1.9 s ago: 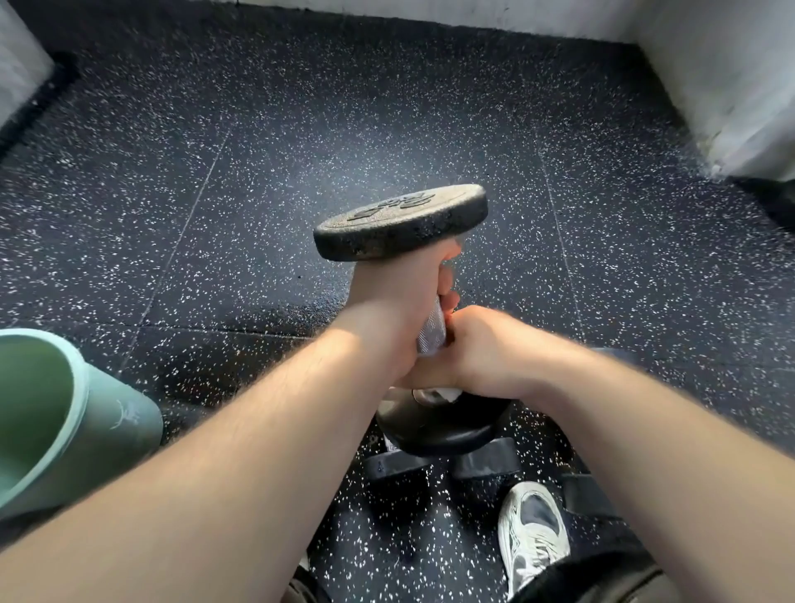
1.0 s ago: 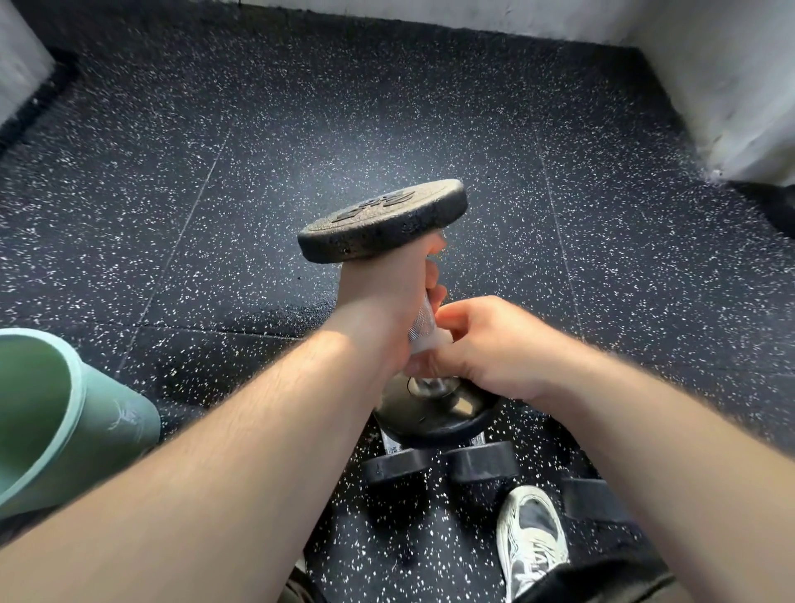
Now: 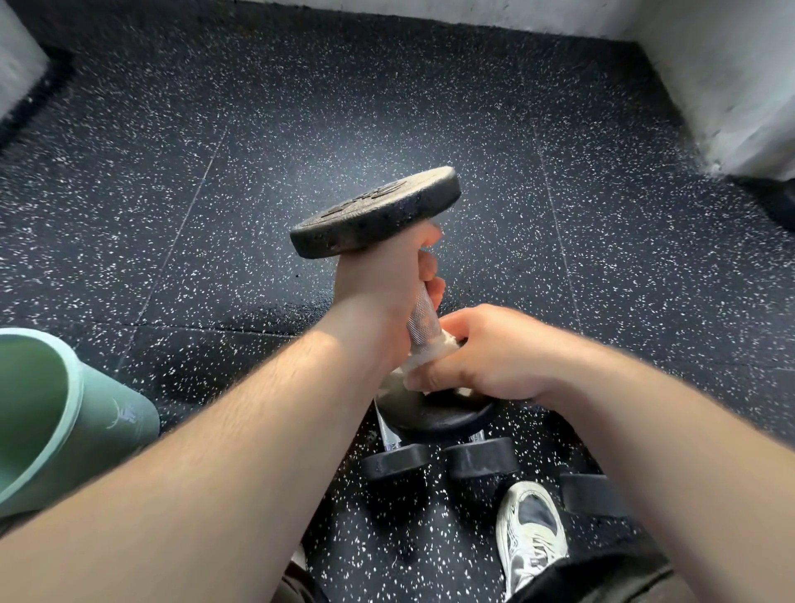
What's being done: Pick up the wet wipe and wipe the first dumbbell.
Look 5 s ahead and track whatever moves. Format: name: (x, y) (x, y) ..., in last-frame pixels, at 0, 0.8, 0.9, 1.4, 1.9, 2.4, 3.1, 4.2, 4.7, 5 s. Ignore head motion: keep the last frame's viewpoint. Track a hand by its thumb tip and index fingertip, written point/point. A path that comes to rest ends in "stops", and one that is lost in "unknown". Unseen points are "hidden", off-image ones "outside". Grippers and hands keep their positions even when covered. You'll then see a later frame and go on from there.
black dumbbell with thin plates and chrome handle: (412, 313) (440, 323) (440, 323) (497, 254) (578, 240) (578, 257) (551, 280) (546, 309) (546, 327) (533, 333)
white wet wipe: (429, 354) (420, 356) (411, 358) (471, 279) (520, 236) (532, 249) (522, 247) (505, 270) (504, 277) (501, 293)
left hand: (441, 235)/(430, 250) (476, 241)/(464, 273) (473, 236)/(461, 268) (481, 214)/(448, 234) (544, 327)/(487, 254) (545, 357)/(537, 326) (552, 367)/(530, 346) (554, 378)/(527, 376) (569, 388)/(535, 387) (555, 383)/(529, 364)
right hand: (404, 386)/(419, 373) (414, 355)/(444, 363) (420, 354)/(445, 360) (456, 287)/(455, 300) (522, 259)/(501, 269) (522, 273)/(500, 272) (510, 279)/(488, 278) (496, 255)/(496, 279) (498, 247)/(524, 276) (496, 275)/(511, 294)

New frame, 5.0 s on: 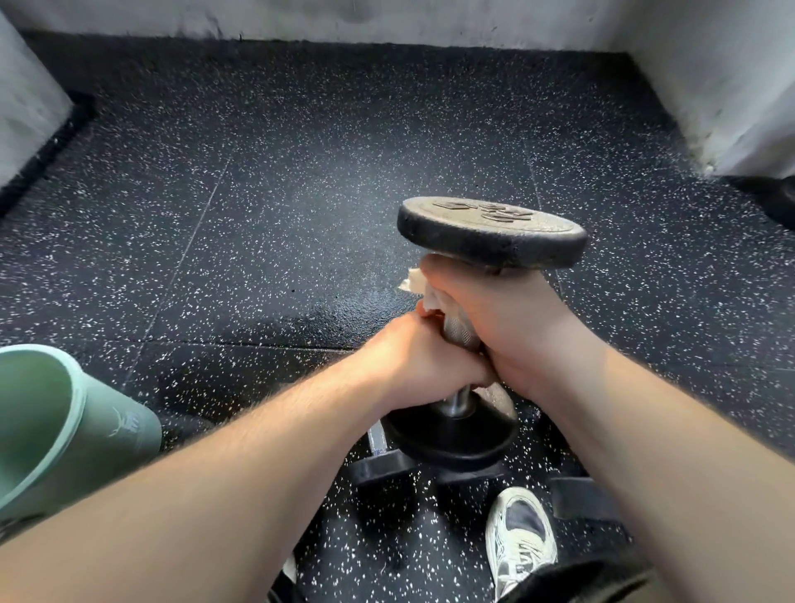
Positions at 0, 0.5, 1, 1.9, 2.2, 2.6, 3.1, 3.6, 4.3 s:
black dumbbell with thin plates and chrome handle: (467, 329) (449, 340) (446, 330) (464, 353) (459, 346) (451, 348) (444, 343) (448, 345) (460, 348)
white wet wipe: (429, 293) (429, 309) (437, 282) (420, 305) (411, 275) (405, 308) (411, 300) (417, 307) (435, 313)
left hand: (492, 377)/(475, 361) (481, 380)/(478, 385) (462, 341)/(478, 353) (497, 382)/(486, 400) (504, 370)/(485, 373) (484, 365)/(476, 355) (471, 358)/(466, 364) (474, 350)/(474, 355) (479, 373)/(480, 333)
right hand: (425, 277)/(435, 293) (402, 287)/(403, 293) (395, 309)/(407, 329) (435, 281)/(437, 282) (433, 256)/(421, 268) (427, 258)/(429, 286) (398, 296)/(392, 307) (407, 290)/(406, 303) (436, 260)/(438, 282)

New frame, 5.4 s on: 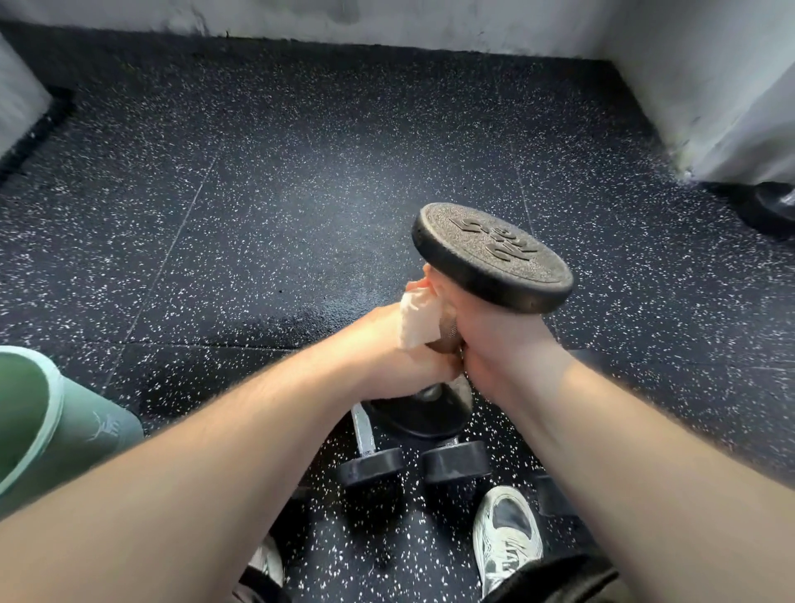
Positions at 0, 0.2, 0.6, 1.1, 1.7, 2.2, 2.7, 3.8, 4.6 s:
black dumbbell with thin plates and chrome handle: (452, 333) (465, 322) (460, 317) (458, 297) (507, 254) (490, 229) (479, 233) (351, 309) (228, 371)
white wet wipe: (422, 317) (450, 306) (452, 302) (432, 328) (467, 274) (439, 265) (432, 257) (319, 307) (294, 306)
left hand: (459, 368)/(455, 343) (464, 384)/(443, 355) (455, 373)/(430, 370) (462, 361)/(451, 357) (438, 281)/(414, 274) (406, 278)/(454, 276) (402, 270)/(465, 287) (383, 374)/(379, 367) (270, 381)/(255, 392)
right hand: (410, 279)/(415, 289) (443, 256)/(450, 271) (431, 239)/(442, 245) (400, 294)/(403, 301) (461, 237)/(456, 246) (417, 234)/(406, 246) (402, 261)/(396, 255) (353, 276)/(342, 296) (292, 299)/(289, 308)

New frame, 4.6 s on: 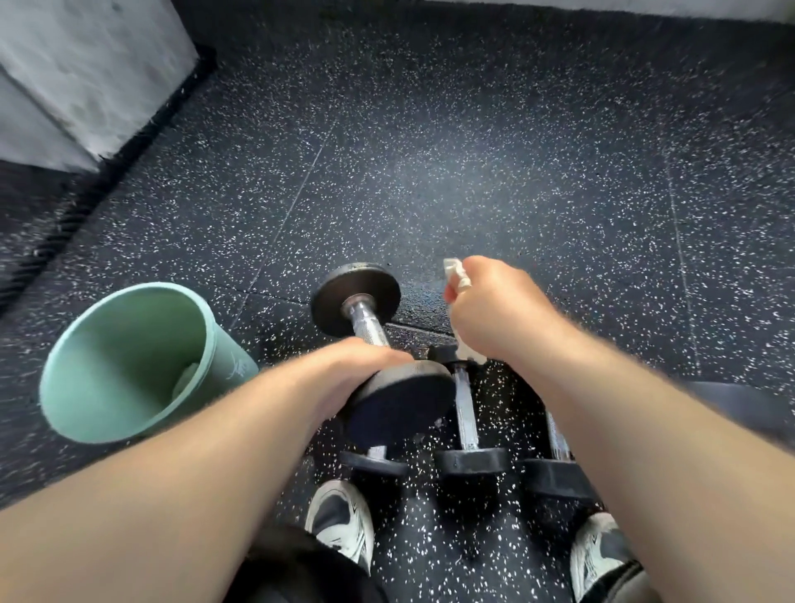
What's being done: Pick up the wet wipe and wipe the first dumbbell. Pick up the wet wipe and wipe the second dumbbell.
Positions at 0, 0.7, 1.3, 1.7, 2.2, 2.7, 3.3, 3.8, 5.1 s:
black dumbbell with thin plates and chrome handle: (373, 346) (306, 373) (311, 413) (322, 395) stops
black dumbbell with thin plates and chrome handle: (375, 453) (375, 453) (375, 453) (375, 453) (375, 453) (389, 411) (404, 338) (515, 353) (514, 329)
white wet wipe: (460, 292) (397, 316) (409, 329) (415, 345) (444, 347) (460, 341) (511, 352) (559, 349) (547, 290)
left hand: (415, 364)/(397, 371) (324, 396)/(292, 379) (298, 429)/(279, 419) (349, 401)/(327, 405) (401, 413)/(390, 416) (411, 411)/(395, 417) (424, 347)/(421, 346) (562, 332)/(545, 357) (543, 321)/(546, 319)
right hand: (461, 285)/(451, 292) (392, 320)/(403, 340) (408, 336)/(420, 355) (428, 344)/(413, 342) (465, 335)/(451, 341) (484, 337)/(465, 339) (498, 306)/(492, 323) (583, 334)/(575, 329) (535, 300)/(529, 294)

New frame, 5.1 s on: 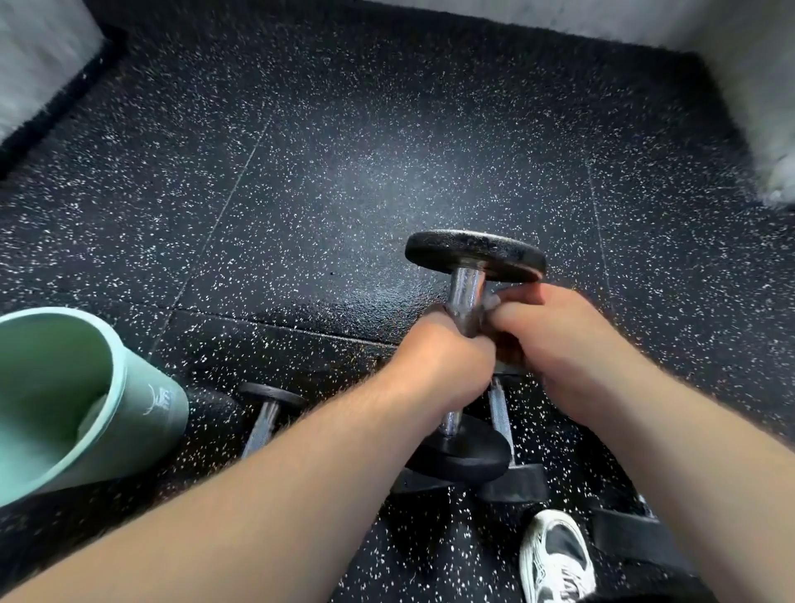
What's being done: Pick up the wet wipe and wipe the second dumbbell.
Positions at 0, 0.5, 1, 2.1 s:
black dumbbell with thin plates and chrome handle: (458, 352) (450, 355) (464, 354) (489, 360)
white wet wipe: (489, 311) (475, 309) (489, 306) (471, 294)
left hand: (486, 342)/(489, 338) (474, 346)/(474, 337) (494, 330)/(485, 341) (530, 347)/(516, 361)
right hand: (478, 321)/(472, 315) (465, 293)/(467, 310) (474, 289)/(462, 330) (490, 283)/(463, 310)

